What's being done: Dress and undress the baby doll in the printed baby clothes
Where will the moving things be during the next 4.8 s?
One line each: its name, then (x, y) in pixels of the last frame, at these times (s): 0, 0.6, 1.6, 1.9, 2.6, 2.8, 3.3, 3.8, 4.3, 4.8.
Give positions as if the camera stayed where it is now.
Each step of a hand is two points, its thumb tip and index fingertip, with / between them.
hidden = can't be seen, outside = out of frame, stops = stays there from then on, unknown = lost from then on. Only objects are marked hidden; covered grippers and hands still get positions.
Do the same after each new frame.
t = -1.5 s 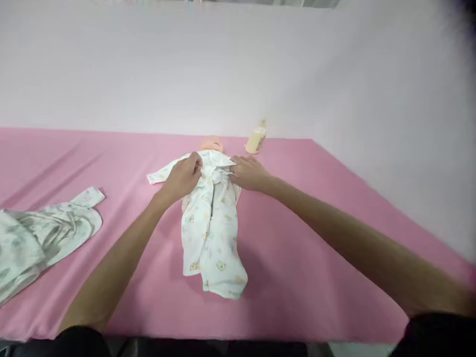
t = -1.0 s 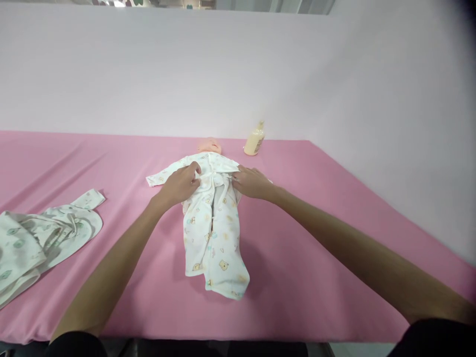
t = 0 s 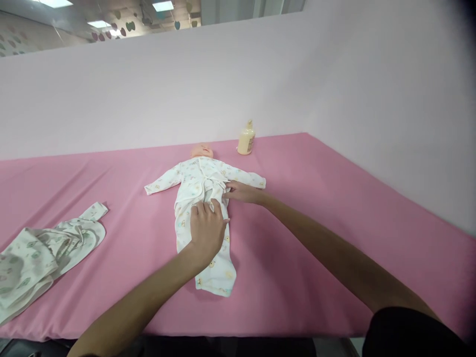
left hand: (224, 218)/(213, 200) (216, 214)/(212, 191) (217, 212)/(209, 193) (214, 212)/(208, 195) (215, 215)/(206, 195) (215, 216)/(206, 196) (212, 217)/(207, 196) (214, 216)/(207, 198) (203, 208)/(198, 204) (193, 200)/(190, 198)
right hand: (222, 196)/(224, 196) (224, 195)/(224, 196) (224, 193)/(222, 197) (226, 188)/(222, 187) (224, 180)/(221, 187) (221, 182)/(220, 183) (224, 178)/(222, 178) (221, 175)/(221, 176) (219, 175)/(219, 181) (222, 177)/(224, 179)

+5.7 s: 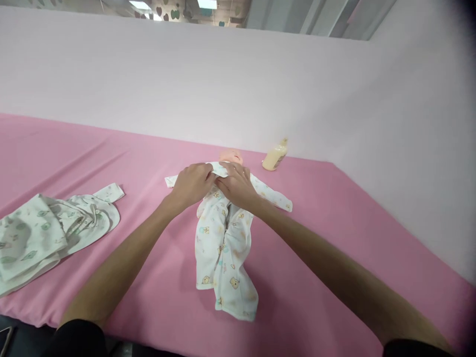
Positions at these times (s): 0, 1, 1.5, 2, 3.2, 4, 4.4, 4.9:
left hand: (208, 174)/(206, 184) (208, 195)/(205, 192) (201, 185)/(196, 192) (204, 202)/(192, 200) (200, 190)/(194, 195) (205, 191)/(201, 197) (208, 190)/(204, 199) (230, 179)/(233, 181)
right hand: (216, 181)/(216, 186) (214, 190)/(216, 189) (209, 196)/(213, 192) (215, 185)/(215, 186) (203, 216)/(201, 206) (227, 184)/(226, 191) (241, 181)/(234, 182) (240, 180)/(238, 185)

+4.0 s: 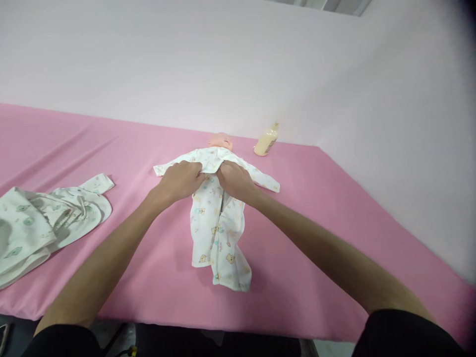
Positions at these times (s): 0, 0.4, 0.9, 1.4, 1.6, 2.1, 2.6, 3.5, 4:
white bear-print baby shirt: (214, 161) (216, 160) (218, 156) (226, 157) (228, 157) (230, 158) (229, 158) (225, 159) (226, 162)
white bear-print baby pants: (219, 224) (219, 223) (219, 225) (219, 228) (218, 227) (218, 228) (218, 226) (225, 224) (207, 230)
left hand: (198, 176)/(194, 183) (200, 175)/(197, 184) (222, 163)/(225, 166) (226, 161)/(225, 161) (228, 160)/(224, 160) (230, 169)/(227, 164) (224, 164)/(232, 165) (214, 169)/(220, 172) (223, 167)/(227, 161)
right hand: (220, 169)/(219, 176) (233, 166)/(227, 168) (232, 165)/(231, 170) (234, 169)/(243, 171) (235, 168)/(245, 170) (237, 173)/(242, 175) (239, 166)/(239, 165) (240, 173)/(238, 171) (238, 184)/(238, 177)

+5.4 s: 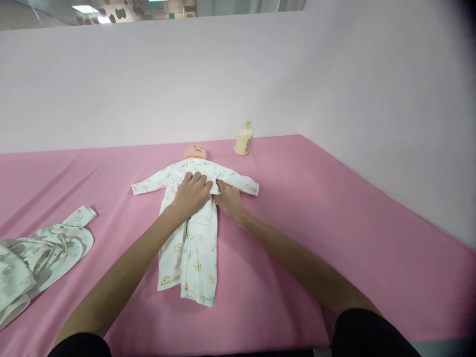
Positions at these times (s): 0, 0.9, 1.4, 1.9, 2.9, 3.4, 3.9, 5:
white bear-print baby shirt: (196, 178) (191, 184) (191, 186) (192, 187) (192, 187) (197, 189) stops
left hand: (204, 189)/(205, 190) (181, 209)/(185, 210) (179, 212)/(181, 210) (180, 206)/(174, 195) (173, 217)/(163, 234) (182, 165)/(186, 170) (190, 168)/(193, 174) (188, 165)/(194, 165)
right hand: (219, 192)/(215, 187) (206, 213)/(209, 216) (211, 209)/(218, 215) unknown

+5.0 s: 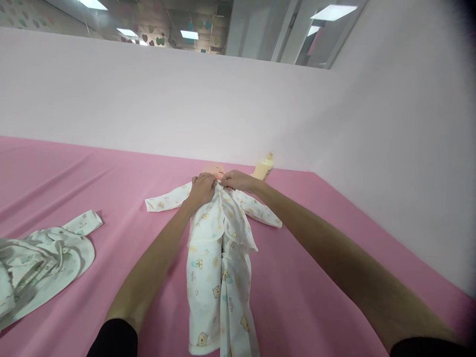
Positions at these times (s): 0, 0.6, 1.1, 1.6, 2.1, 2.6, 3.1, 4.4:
left hand: (211, 184)/(216, 186) (210, 180)/(213, 183) (211, 189)/(217, 187) (212, 195)/(214, 195) (215, 190)/(215, 200) (216, 190)/(218, 192) (217, 189)/(219, 191) (210, 186)/(215, 188)
right hand: (221, 186)/(226, 188) (230, 179)/(235, 181) (223, 195)/(231, 197) (222, 195)/(221, 192) (223, 190)/(225, 194) (226, 192)/(232, 196) (226, 195)/(228, 196) (218, 201)/(231, 206)

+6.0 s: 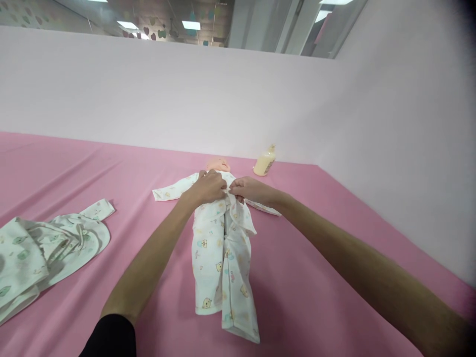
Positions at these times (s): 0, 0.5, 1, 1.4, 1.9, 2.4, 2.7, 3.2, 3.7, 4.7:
right hand: (232, 196)/(238, 196) (231, 195)/(234, 198) (232, 195)/(232, 197) (231, 195)/(233, 199) (259, 181)/(261, 185) (261, 193)/(267, 193) unknown

